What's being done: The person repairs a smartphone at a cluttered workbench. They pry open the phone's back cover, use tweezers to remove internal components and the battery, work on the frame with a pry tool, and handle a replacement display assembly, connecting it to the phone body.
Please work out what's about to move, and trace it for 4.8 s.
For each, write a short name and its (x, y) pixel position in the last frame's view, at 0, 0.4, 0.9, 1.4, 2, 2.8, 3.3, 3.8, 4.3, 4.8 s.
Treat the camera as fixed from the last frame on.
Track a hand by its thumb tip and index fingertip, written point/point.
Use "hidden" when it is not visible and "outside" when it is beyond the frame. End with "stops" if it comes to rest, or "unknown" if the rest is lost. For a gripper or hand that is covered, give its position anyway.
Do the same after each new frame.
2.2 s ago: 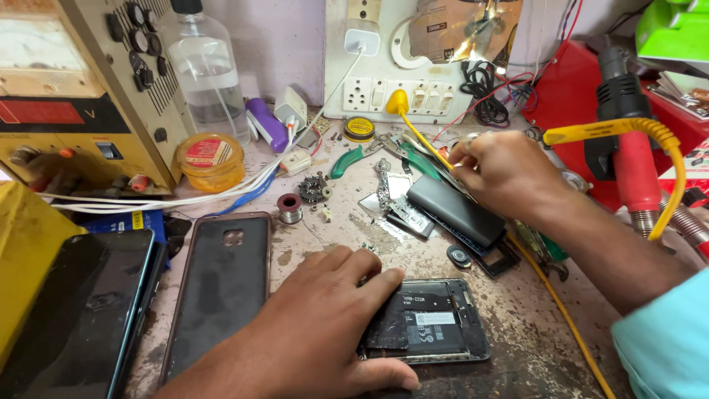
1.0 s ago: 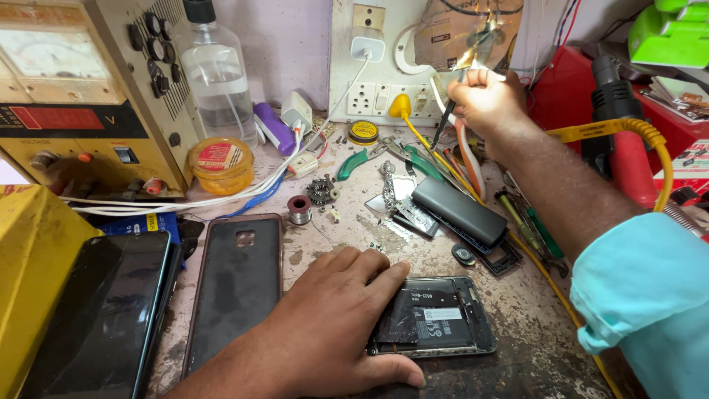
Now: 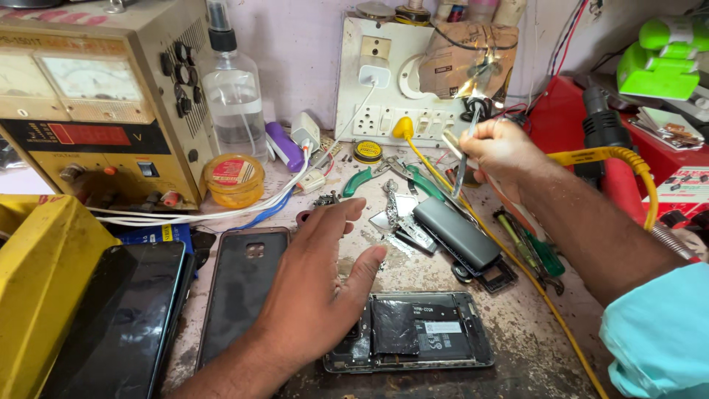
opened black smartphone: (408, 331) (408, 331) (408, 331) (408, 331) (408, 331) (406, 327) (404, 328) (412, 297) stops
black metal tweezers: (466, 150) (410, 170) (448, 126) (405, 180) (410, 211) (511, 207) (530, 264) (545, 210) (561, 225) (564, 245)
orange and white toothbrush: (494, 186) (430, 219) (387, 181) (397, 204) (347, 214) hidden hidden (511, 206) stops
small narrow black speaker cover: (475, 329) (475, 329) (475, 329) (475, 329) (475, 329) (469, 325) (458, 318) (428, 240) (424, 229) (424, 229)
black motherboard cover with foil flap: (368, 332) (368, 332) (368, 332) (368, 332) (368, 332) (388, 325) hidden hidden hidden hidden
left hand: (378, 252)/(358, 202) (436, 300)/(426, 262) (373, 237)/(383, 227) (392, 266)/(367, 238) (370, 243)/(343, 225) (400, 377)/(404, 283) (411, 373)/(400, 271) (458, 329)/(390, 262) (428, 277)/(414, 257) (431, 277)/(428, 235)
right hand: (456, 139)/(460, 142) (420, 147)/(411, 150) (438, 133)/(438, 134) (445, 153)/(427, 148) (372, 192)/(369, 180) (497, 211)/(483, 179) (500, 235)/(487, 203) (512, 214)/(503, 208) (548, 218)/(526, 208) (506, 235)/(510, 221)

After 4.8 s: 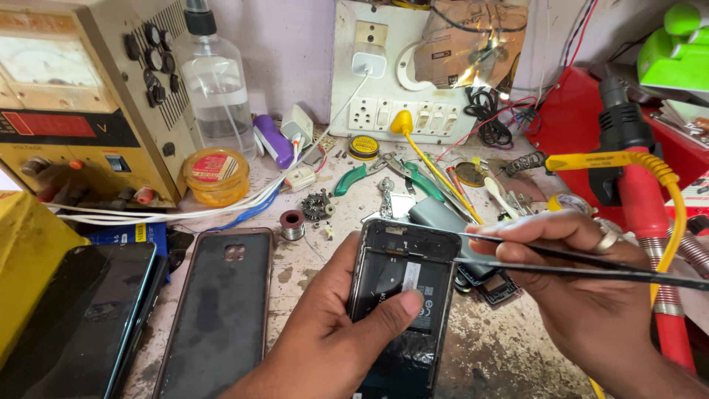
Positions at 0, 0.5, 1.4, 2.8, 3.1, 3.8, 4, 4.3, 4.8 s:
opened black smartphone: (399, 316) (408, 323) (388, 334) (388, 345) (387, 344) (393, 344) (390, 351) (387, 353) (377, 358)
black metal tweezers: (576, 264) (584, 283) (570, 253) (530, 235) (520, 237) (520, 240) (522, 241) (510, 243) (526, 243)
small narrow black speaker cover: (412, 241) (427, 245) (422, 257) (427, 269) (428, 270) (441, 277) (444, 285) (445, 294) (431, 296)
left hand: (417, 298)/(416, 248) (431, 308)/(432, 248) (417, 315)/(421, 257) (415, 324)/(423, 271) (414, 323)/(422, 268) (422, 336)/(411, 232) (421, 341)/(436, 249) (433, 339)/(444, 272) (421, 341)/(430, 287)
right hand: (507, 250)/(512, 234) (518, 267)/(535, 252) (501, 257)/(511, 251) (507, 251)/(493, 240) (496, 248)/(488, 242) (501, 253)/(494, 243) (506, 257)/(495, 244) (497, 261)/(485, 248) (504, 259)/(487, 254)

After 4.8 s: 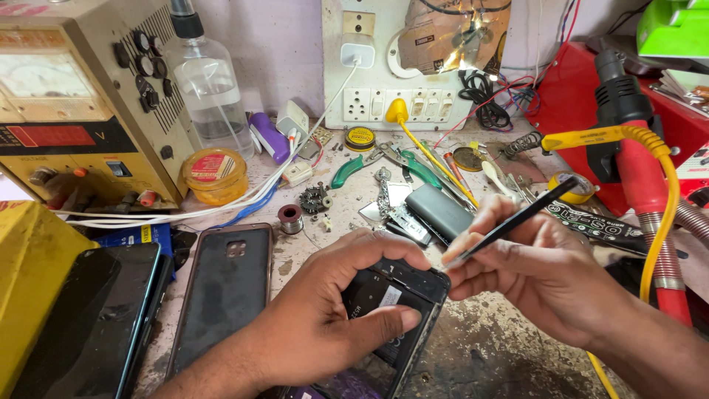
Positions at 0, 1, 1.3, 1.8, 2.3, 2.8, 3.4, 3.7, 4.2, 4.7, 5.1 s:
opened black smartphone: (368, 338) (357, 342) (354, 340) (363, 344) (379, 358) (379, 358) (390, 366) (393, 356) (411, 318) (376, 215) (370, 243)
black metal tweezers: (513, 223) (534, 224) (475, 290) (477, 314) (519, 207) (538, 180) (523, 189) (518, 193) (514, 212) (510, 220) (483, 240)
small narrow black speaker cover: (414, 277) (399, 274) (395, 274) (398, 265) (418, 250) (451, 202) (448, 208) (432, 247) (418, 266) (403, 285) hidden
black motherboard cover with foil flap: hidden hidden hidden hidden hidden hidden hidden hidden (365, 372) (319, 205) (330, 187)
left hand: (410, 321)/(418, 269) (402, 313)/(410, 268) (403, 310)/(410, 259) (415, 319)/(387, 236) (429, 356)/(408, 257) (422, 344)/(397, 257) (397, 336)/(392, 271) (399, 328)/(397, 256) (370, 275)/(373, 232) (329, 226)/(313, 172) (334, 222)/(333, 190)
right hand: (490, 240)/(475, 235) (493, 277)/(501, 258) (430, 312)/(430, 264) (429, 292)/(434, 255) (452, 231)/(452, 237) (492, 191)/(486, 198) (474, 205)/(474, 196) (476, 215)/(478, 211) (479, 243)/(462, 239) (471, 236)/(459, 228) (448, 267)/(443, 273)

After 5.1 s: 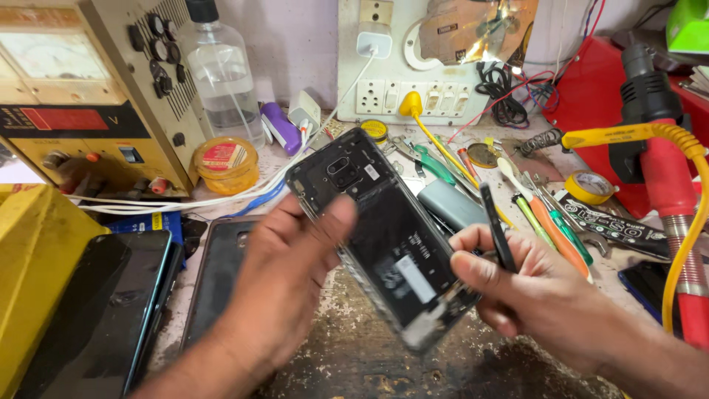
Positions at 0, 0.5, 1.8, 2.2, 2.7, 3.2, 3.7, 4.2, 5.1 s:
opened black smartphone: (385, 238) (398, 300) (431, 325) (432, 323) (431, 322) (434, 324) (407, 317) (397, 298) (397, 302)
black metal tweezers: (501, 238) (585, 205) (602, 229) (599, 264) (590, 252) (597, 253) (612, 205) (596, 214) (581, 267)
black motherboard cover with foil flap: (346, 180) (406, 240) (453, 285) (456, 287) (452, 282) (456, 283) (429, 268) (411, 246) (409, 249)
left hand: (351, 216)/(349, 183) (409, 288)/(402, 217) (437, 345)/(444, 250) (441, 335)/(442, 254) (433, 335)/(452, 256) (433, 339)/(450, 256) (413, 305)/(420, 231) (412, 280)/(399, 225) (412, 281)/(390, 197)
right hand: (464, 265)/(457, 271) (616, 163)/(529, 205) (521, 237)/(533, 219) (515, 259)/(534, 236) (510, 252)/(528, 234) (518, 251)/(536, 235) (545, 215)/(534, 194) (532, 230)/(539, 188) (518, 275)/(548, 237)

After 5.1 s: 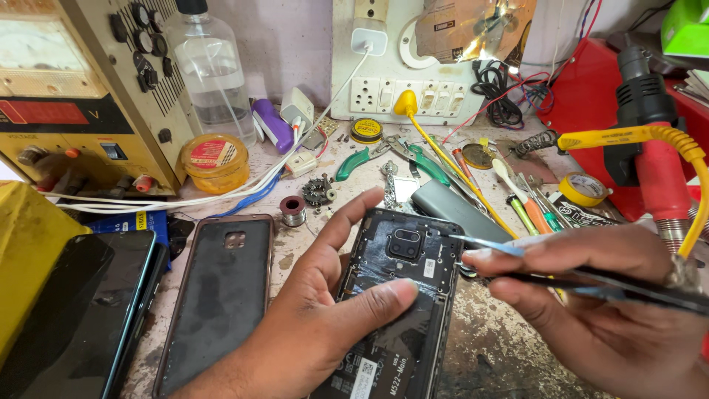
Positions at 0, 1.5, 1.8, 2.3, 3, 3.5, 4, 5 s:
opened black smartphone: (390, 310) (392, 314) (391, 316) (389, 330) (392, 341) (399, 349) (390, 344) (387, 334)
black metal tweezers: (582, 277) (532, 326) (523, 329) (483, 346) (591, 286) (523, 328) (588, 295) (592, 234)
black motherboard cover with foil flap: (403, 255) (406, 259) (405, 259) (398, 284) (404, 296) (412, 304) (404, 297) (399, 288)
left hand: (407, 290)/(384, 200) (407, 293)/(396, 213) (406, 295)/(389, 212) (443, 337)/(411, 255) (451, 349)/(415, 258) (459, 356)/(426, 274) (448, 341)/(422, 263) (445, 336)/(392, 236)
right hand: (516, 284)/(548, 245) (511, 298)/(501, 258) (498, 338)/(510, 320) (481, 378)/(487, 360) (531, 304)/(558, 264) (485, 335)/(493, 306) (530, 309)/(556, 277) (548, 261)/(542, 237)

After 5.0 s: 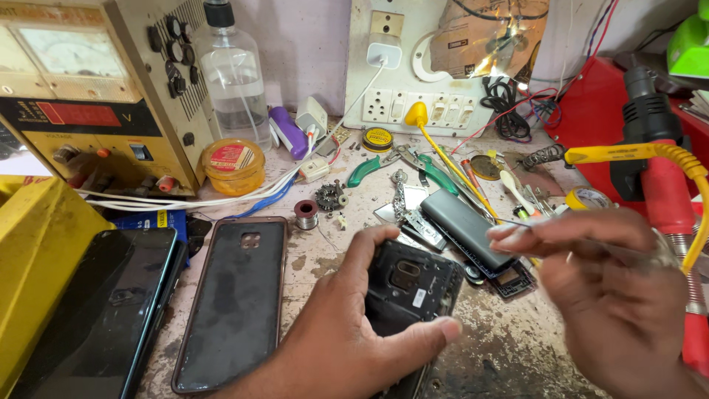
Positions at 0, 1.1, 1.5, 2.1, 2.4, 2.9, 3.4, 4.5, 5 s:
opened black smartphone: (397, 330) (411, 330) (414, 328) (429, 372) (414, 387) (421, 387) (415, 389) stops
black metal tweezers: (593, 242) (560, 218) (569, 222) (586, 172) (566, 181) (551, 200) (526, 231) (515, 222) (511, 220)
black motherboard cover with foil flap: (408, 288) (431, 288) (430, 287) (496, 177) (476, 206) (461, 229) (452, 275) (302, 202) (411, 262)
left hand: (452, 334)/(402, 239) (464, 351)/(384, 231) (460, 367)/(391, 231) outside/(441, 287) outside/(426, 325) outside/(430, 334) (442, 332)/(421, 260) (304, 201)/(301, 183) (399, 271)/(392, 239)
right hand: (550, 266)/(545, 243) (493, 281)/(494, 253) (510, 287)/(486, 251) (534, 193)/(542, 197) (522, 206)/(522, 201) (509, 233)/(506, 221) (487, 260)/(485, 239) (500, 246)/(492, 269) (486, 253)/(471, 248)

